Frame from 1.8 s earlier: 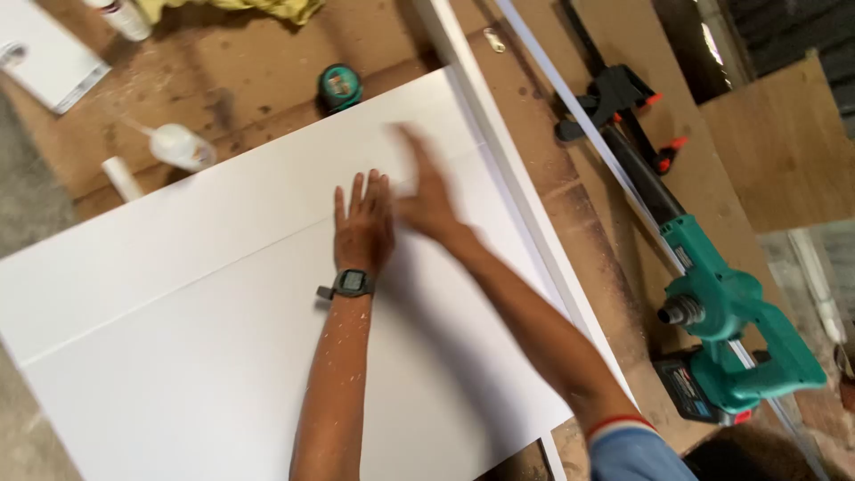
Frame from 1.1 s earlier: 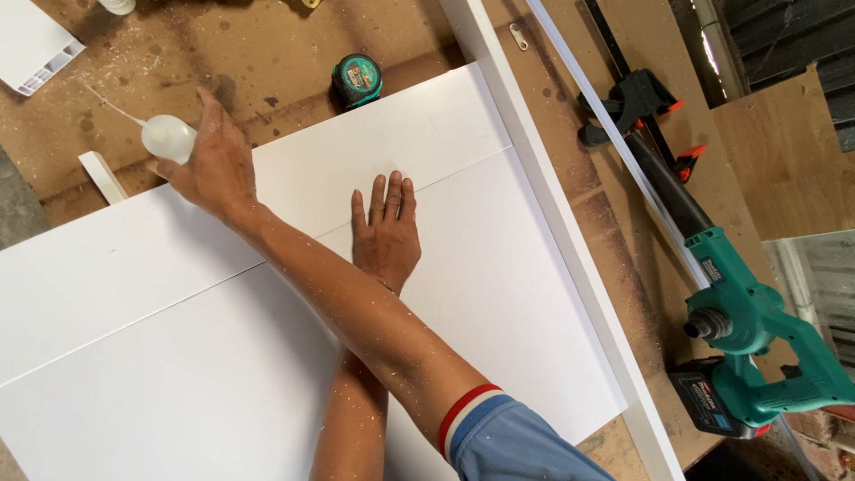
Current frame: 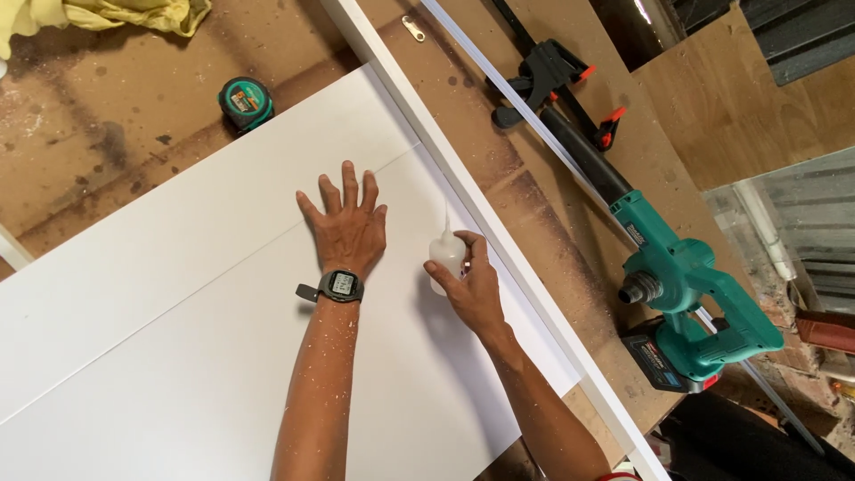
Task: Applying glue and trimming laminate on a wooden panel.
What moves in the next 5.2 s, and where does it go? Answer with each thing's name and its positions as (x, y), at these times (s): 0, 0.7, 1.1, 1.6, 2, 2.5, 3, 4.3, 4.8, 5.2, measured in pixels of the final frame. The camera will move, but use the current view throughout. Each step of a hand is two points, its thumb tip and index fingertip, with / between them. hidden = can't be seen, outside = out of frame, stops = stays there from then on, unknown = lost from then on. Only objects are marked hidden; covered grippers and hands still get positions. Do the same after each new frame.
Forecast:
translucent glue bottle with thin nozzle: (448, 254) (437, 235) (441, 224) (448, 219) (444, 218) (442, 215) (444, 214) (447, 211) stops
right hand: (426, 263)/(450, 238) (425, 238)/(453, 222) (429, 223)/(463, 209) (436, 222)/(468, 207) (432, 221)/(463, 206) (429, 221)/(460, 204) (431, 220)/(459, 205) (431, 218)/(460, 198) (436, 215)/(465, 191) (435, 219)/(463, 198)

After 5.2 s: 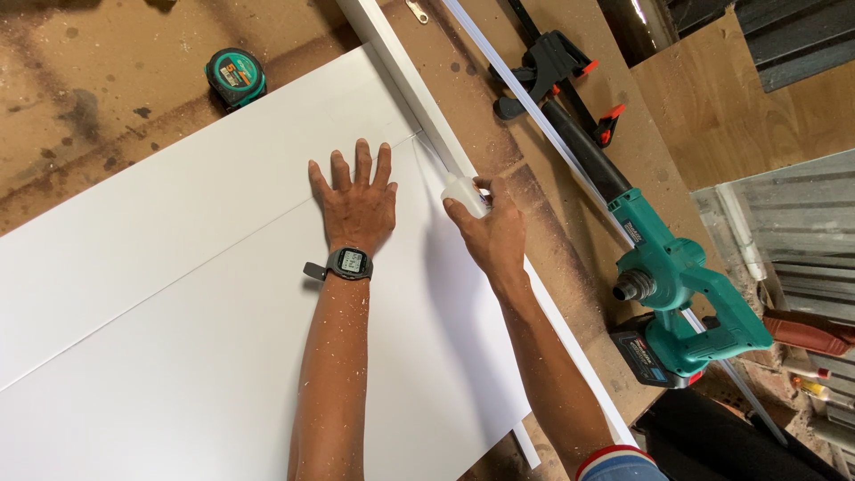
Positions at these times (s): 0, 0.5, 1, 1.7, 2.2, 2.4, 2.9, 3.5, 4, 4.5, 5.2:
translucent glue bottle with thin nozzle: (464, 196) (461, 204) (460, 203) (503, 244) (532, 204) (536, 206) stops
right hand: (447, 207)/(475, 187) (441, 210)/(469, 190) (441, 207)/(470, 187) (481, 260)/(508, 221) (511, 212)/(546, 191) (514, 213)/(547, 191) (505, 277)/(521, 243) (508, 282)/(513, 248) (505, 282)/(526, 245) (390, 203)/(397, 165) (401, 201)/(391, 149)

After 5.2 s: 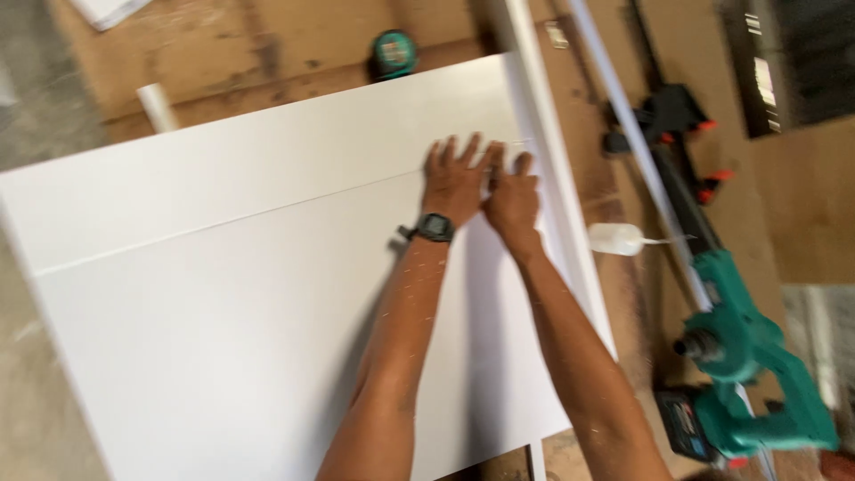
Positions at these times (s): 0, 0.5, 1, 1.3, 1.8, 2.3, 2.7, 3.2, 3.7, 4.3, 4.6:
left hand: (475, 182)/(493, 143) (455, 200)/(469, 163) (144, 308)/(109, 299) (64, 267)/(93, 264) (77, 258)/(83, 262) (76, 260)/(81, 265) (76, 265)/(75, 264) (48, 257)/(48, 256) (53, 254)/(52, 254) (49, 268)/(54, 268) (58, 263)/(61, 277)
right hand: (491, 194)/(500, 144) (491, 182)/(503, 146) (500, 182)/(505, 141) (504, 181)/(507, 139) (505, 176)/(512, 139) (505, 174)/(512, 137) (499, 191)/(515, 140) (496, 194)/(502, 141) (499, 195)/(507, 142) (496, 194)/(502, 141) (503, 197)/(506, 141)

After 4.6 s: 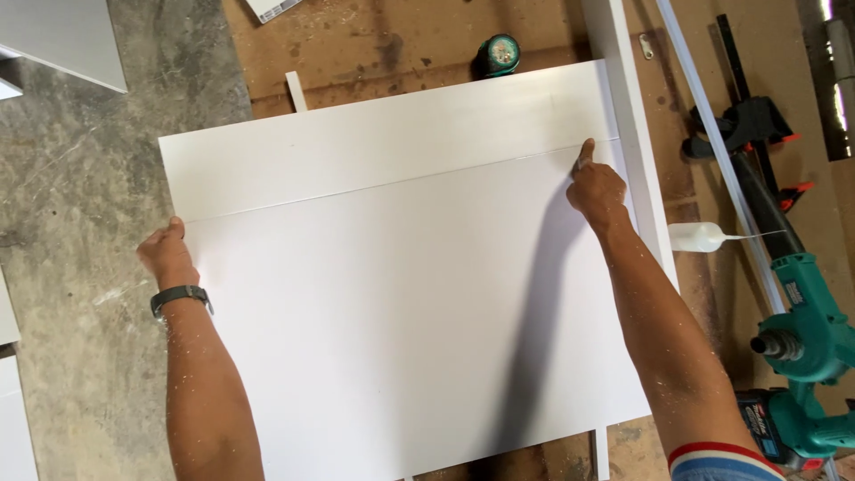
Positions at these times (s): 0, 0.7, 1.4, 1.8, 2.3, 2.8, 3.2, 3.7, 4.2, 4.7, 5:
left hand: (180, 221)/(182, 233) (185, 217)/(187, 224) (174, 209)/(172, 211) (172, 212)/(177, 211) (170, 211)/(175, 213) (388, 169)/(383, 135) (562, 169)/(567, 136) stops
right hand: (591, 190)/(597, 138) (596, 182)/(606, 133) (589, 186)/(599, 138) (588, 189)/(596, 138) (580, 183)/(595, 136) (578, 186)/(593, 136) (572, 183)/(594, 138) (695, 294)/(729, 280) (649, 300)/(673, 259) (658, 300)/(670, 268) (650, 300)/(664, 268)

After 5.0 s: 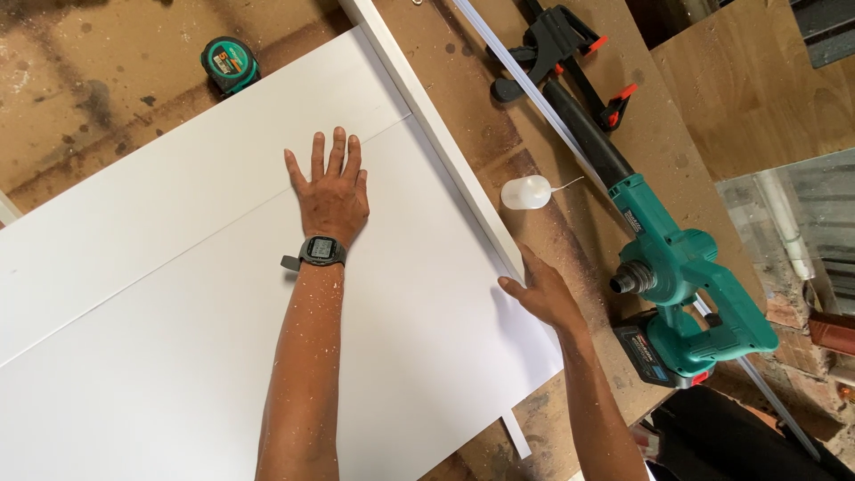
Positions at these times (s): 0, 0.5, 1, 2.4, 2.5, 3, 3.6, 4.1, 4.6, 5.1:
translucent glue bottle with thin nozzle: (526, 194) (526, 194) (530, 203) (429, 201) (430, 200) (428, 199) (430, 201) stops
left hand: (362, 173)/(355, 139) (361, 174)/(354, 139) (360, 176)/(353, 141) (367, 180)/(371, 129) stops
right hand: (499, 283)/(510, 239) (513, 239)/(561, 191) (502, 210)/(545, 179) (411, 199)/(439, 196) (412, 199)/(439, 196) (411, 197)/(438, 196) (414, 194)/(447, 193) (415, 189)/(446, 189) (422, 183)/(430, 196) (424, 181)/(431, 197)

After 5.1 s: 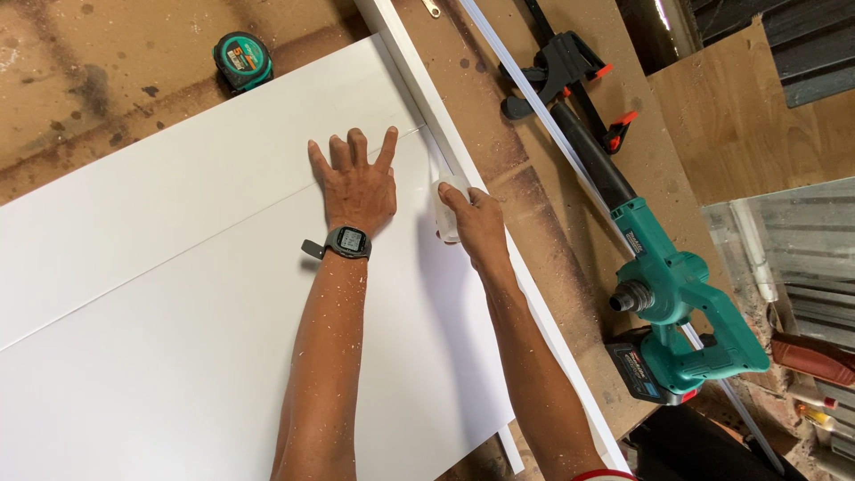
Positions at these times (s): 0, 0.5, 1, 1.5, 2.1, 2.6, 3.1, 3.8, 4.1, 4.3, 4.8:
translucent glue bottle with thin nozzle: (449, 208) (445, 213) (447, 211) (445, 213) (432, 221) (432, 224) (521, 157) (529, 162) stops
small flat metal blade: (432, 8) (432, 8) (432, 8) (432, 8) (432, 8) (432, 8) (432, 8) (432, 8) (432, 8) (432, 8) (458, 53)
left hand: (387, 176)/(389, 130) (387, 176)/(388, 130) (388, 176)/(389, 130) (388, 177)/(390, 131) (386, 175)/(388, 130) (386, 176)/(389, 130) (386, 175)/(389, 129) (394, 171)/(402, 126) (398, 174)/(405, 130) stops
right hand: (443, 187)/(445, 203) (442, 192)/(439, 207) (442, 189)/(440, 207) (442, 193)/(439, 207) (431, 200)/(428, 216) (430, 206)/(428, 218) (501, 171)/(537, 146) (682, 110)/(727, 73) (508, 22)/outside (474, 46)/(445, 14) (463, 53)/(454, 35)

